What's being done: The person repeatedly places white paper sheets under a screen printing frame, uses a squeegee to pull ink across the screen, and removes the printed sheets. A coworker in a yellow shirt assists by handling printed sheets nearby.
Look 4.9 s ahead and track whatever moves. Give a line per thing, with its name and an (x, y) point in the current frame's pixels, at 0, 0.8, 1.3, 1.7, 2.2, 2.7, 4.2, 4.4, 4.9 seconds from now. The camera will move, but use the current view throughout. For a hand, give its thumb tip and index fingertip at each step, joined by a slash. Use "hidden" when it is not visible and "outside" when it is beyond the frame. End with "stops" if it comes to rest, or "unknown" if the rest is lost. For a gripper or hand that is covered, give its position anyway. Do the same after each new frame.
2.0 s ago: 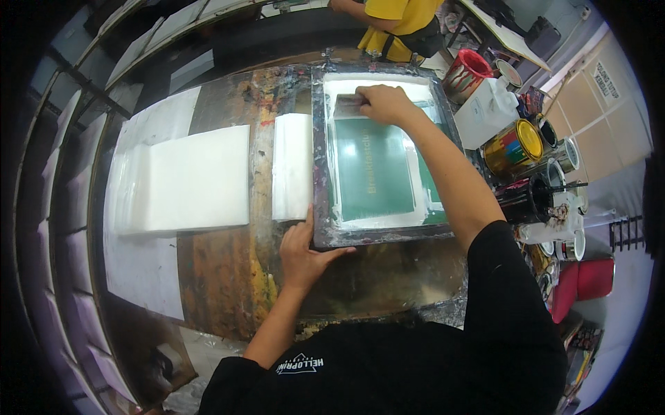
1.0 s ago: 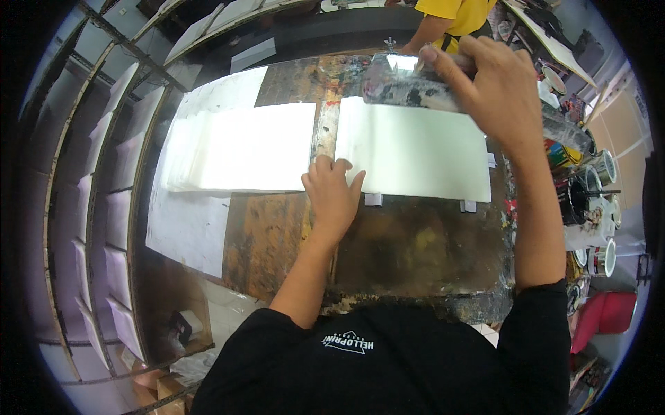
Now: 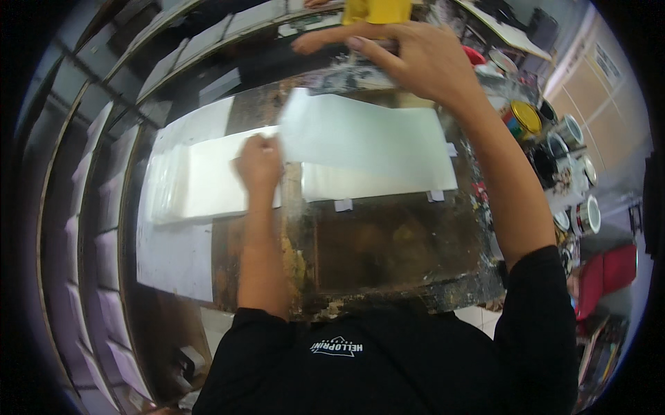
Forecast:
screen printing frame with green mesh: (400, 77) (413, 69) (407, 72) (407, 67) (419, 115) (403, 145) (392, 72) (393, 65) (409, 78)
wooden-handled squeegee: (387, 45) hidden hidden hidden (392, 97) (387, 198) (394, 42) (387, 30) (383, 34)
translucent white sheet: (364, 140) (323, 124) (323, 124) hidden hidden hidden hidden hidden hidden
translucent white sheet: (348, 187) (348, 187) (348, 187) (348, 187) (348, 187) (348, 187) (371, 151) (369, 146) (322, 141)
left hand: (273, 136)/(267, 146) (419, 187)/(413, 163) (418, 183)/(415, 162) (423, 188)/(422, 166) (370, 136)/(330, 102) (374, 231)/(335, 190) (324, 184)/(316, 188) (330, 172)/(326, 181) (263, 135)/(242, 125)
right hand: (355, 52)/(371, 38) (357, 15)/(406, 41) (347, 22)/(402, 48) (338, 9)/(399, 42) (371, 102)/(395, 80) (403, 209)/(393, 191) (363, 48)/(410, 53) (361, 35)/(410, 41) (355, 35)/(393, 37)

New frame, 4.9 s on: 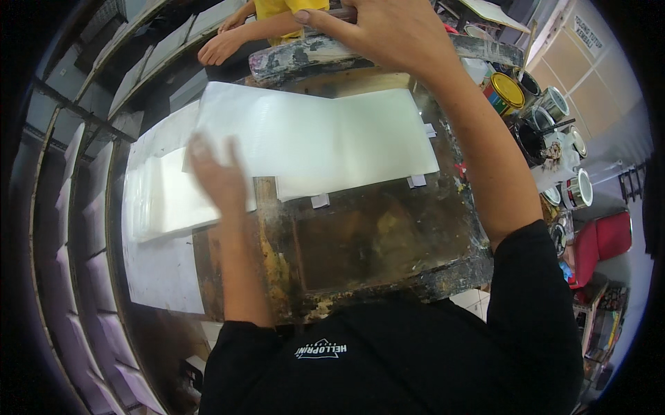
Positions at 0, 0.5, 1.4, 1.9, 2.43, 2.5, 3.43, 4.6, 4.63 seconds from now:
screen printing frame with green mesh: (374, 60) (373, 47) (383, 44) (373, 52) (377, 130) (375, 131) (369, 124) (366, 60) (362, 62)
wooden-handled squeegee: (341, 16) hidden hidden hidden (370, 194) (368, 191) (372, 167) (340, 19) (337, 19)
translucent white sheet: (286, 140) (271, 127) (271, 127) hidden hidden hidden hidden hidden hidden
translucent white sheet: (387, 137) (387, 137) (387, 137) (387, 137) (387, 137) (387, 137) (387, 137) (327, 135) (316, 137)
left hand: (228, 139)/(206, 131) (405, 172)/(391, 147) (407, 167)/(404, 145) (379, 147)/(359, 121) (356, 220)/(307, 182) (356, 222)/(308, 183) (357, 212)/(309, 176) (245, 143)/(242, 153) (230, 148)/(220, 154)
right hand: (306, 20)/(353, 18) outside/(367, 14) outside/(374, 11) (304, 15)/(365, 21) (386, 204)/(374, 185) (384, 203)/(373, 185) (375, 176)/(382, 154) (321, 17)/(380, 33) (318, 19)/(378, 35)

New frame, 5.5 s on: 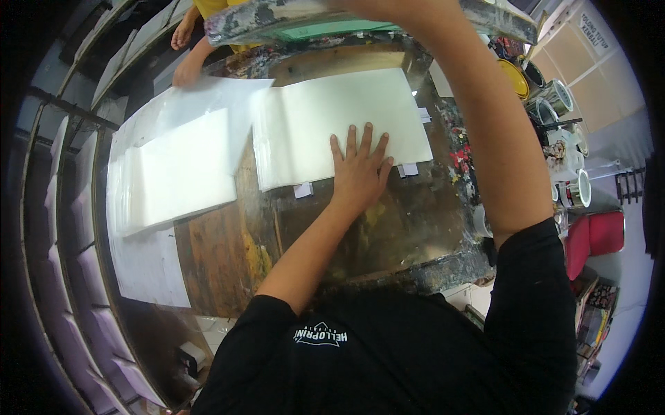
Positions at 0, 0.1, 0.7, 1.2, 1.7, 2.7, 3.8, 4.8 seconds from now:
screen printing frame with green mesh: (364, 25) (374, 29) (376, 42) (389, 84) (361, 111) (356, 99) (352, 35) (368, 30)
wooden-handled squeegee: hidden hidden outside (337, 75) (353, 161) (354, 151) outside hidden
translucent white sheet: (341, 127) (341, 127) (341, 127) (341, 127) (341, 127) (341, 127) (291, 113) (227, 133)
left hand: (389, 160)/(384, 134) (389, 158)/(385, 132) (379, 146)/(373, 127) (320, 139)/(272, 101) (341, 212)/(297, 173) (334, 181)/(284, 147) (201, 135)/(192, 139) (379, 143)/(373, 125)
right hand: outside outside outside/(349, 4) (315, 85)/(350, 53) (368, 169)/(356, 152) (346, 157)/(372, 135) outside/(356, 2) outside

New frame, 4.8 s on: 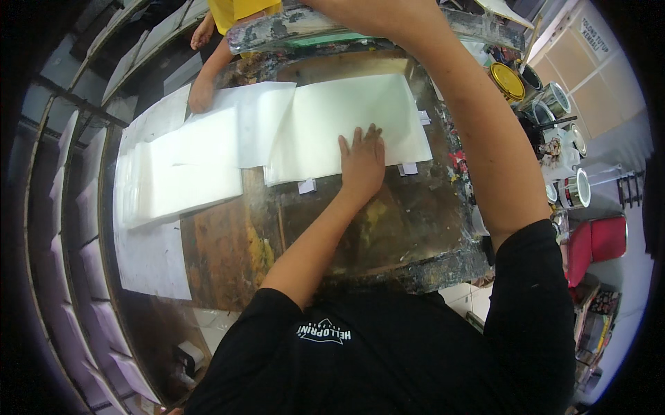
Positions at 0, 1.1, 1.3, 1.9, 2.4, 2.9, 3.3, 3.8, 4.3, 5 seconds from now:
screen printing frame with green mesh: (369, 35) (379, 70) (370, 104) (362, 114) (361, 107) (364, 75) (347, 33) (369, 46) (367, 32) (368, 49)
wooden-handled squeegee: hidden (340, 40) (353, 139) (341, 87) (353, 115) (341, 58) outside hidden hidden (332, 18)
translucent white sheet: (348, 127) (348, 127) (348, 127) (348, 127) (348, 127) (348, 127) (338, 128) (304, 116) (238, 112) (238, 112)
left hand: (381, 145)/(376, 128) (329, 118)/(284, 89) (344, 182)/(295, 142) (346, 211)/(301, 169) (344, 204)/(298, 165) (307, 132)/(266, 109) (287, 165)/(279, 166) (216, 131)/(213, 141) (388, 162)/(384, 137) (358, 133)/(312, 100)
right hand: outside/(353, 0) (311, 60)/(355, 39) (369, 145)/(362, 123) (351, 94)/(346, 83) (359, 125)/(359, 108) (312, 68)/(362, 54) outside/(361, 10) (291, 1)/(357, 8) outside/(350, 3) (302, 35)/(353, 25)

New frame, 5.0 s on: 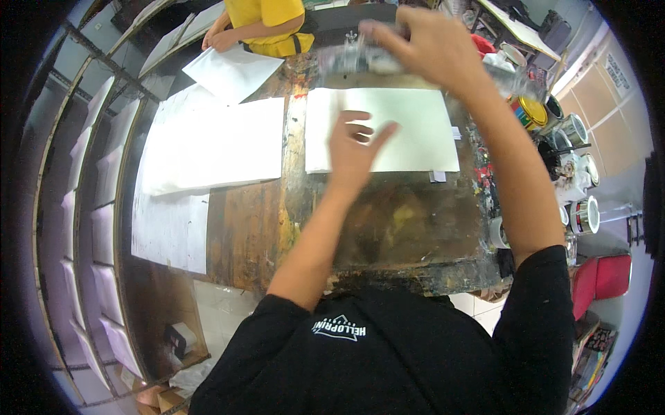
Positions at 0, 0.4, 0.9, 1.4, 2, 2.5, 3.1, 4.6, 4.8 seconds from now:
screen printing frame with green mesh: (421, 62) (407, 120) (401, 121) (406, 115) (413, 72) (425, 44) (423, 43) (422, 44) (416, 45)
wooden-handled squeegee: (395, 31) (394, 167) (383, 93) (394, 121) (403, 46) (395, 4) (388, 1) hidden hidden
translucent white sheet: (382, 130) (382, 130) (382, 130) (382, 130) (382, 130) (390, 120) (316, 95) stops
left hand: (401, 135)/(362, 101) (377, 201)/(338, 162) (375, 207)/(340, 165) (377, 200)/(339, 159) (345, 144)/(322, 127) (332, 118)/(326, 126) (406, 162)/(397, 133) (431, 171)/(428, 147) (418, 147)/(396, 116)
right hand: (369, 40)/(410, 40) (408, 177)/(402, 159) (392, 99)/(390, 89) (398, 130)/(400, 116) (373, 46)/(419, 51) (367, 4)/(415, 20) (361, 1)/(407, 15) outside/(416, 13) outside/(403, 15)

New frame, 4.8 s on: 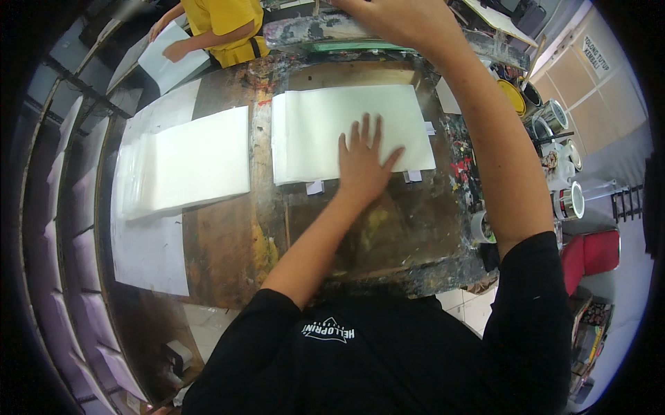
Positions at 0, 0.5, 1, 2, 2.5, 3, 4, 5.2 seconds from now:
screen printing frame with green mesh: (390, 39) (381, 119) (383, 95) (381, 121) (377, 119) (374, 113) (390, 32) (396, 41)
wooden-handled squeegee: hidden (367, 173) (374, 106) (370, 181) (354, 86) (365, 133) outside hidden
translucent white sheet: (351, 133) (351, 133) (351, 133) (351, 133) (351, 133) (351, 133) (351, 114) (222, 124)
left hand: (394, 147)/(370, 115) (353, 203)/(308, 161) (366, 192)/(314, 133) (348, 206)/(310, 166) (347, 214)/(312, 169) (350, 206)/(310, 163) (279, 126)/(278, 126) (391, 150)/(386, 133)
right hand: outside/(375, 7) (385, 179)/(373, 161) (391, 114)/(386, 92) (384, 191)/(377, 171) (364, 92)/(362, 83) (372, 140)/(376, 127) outside/(391, 13) outside/(380, 2)

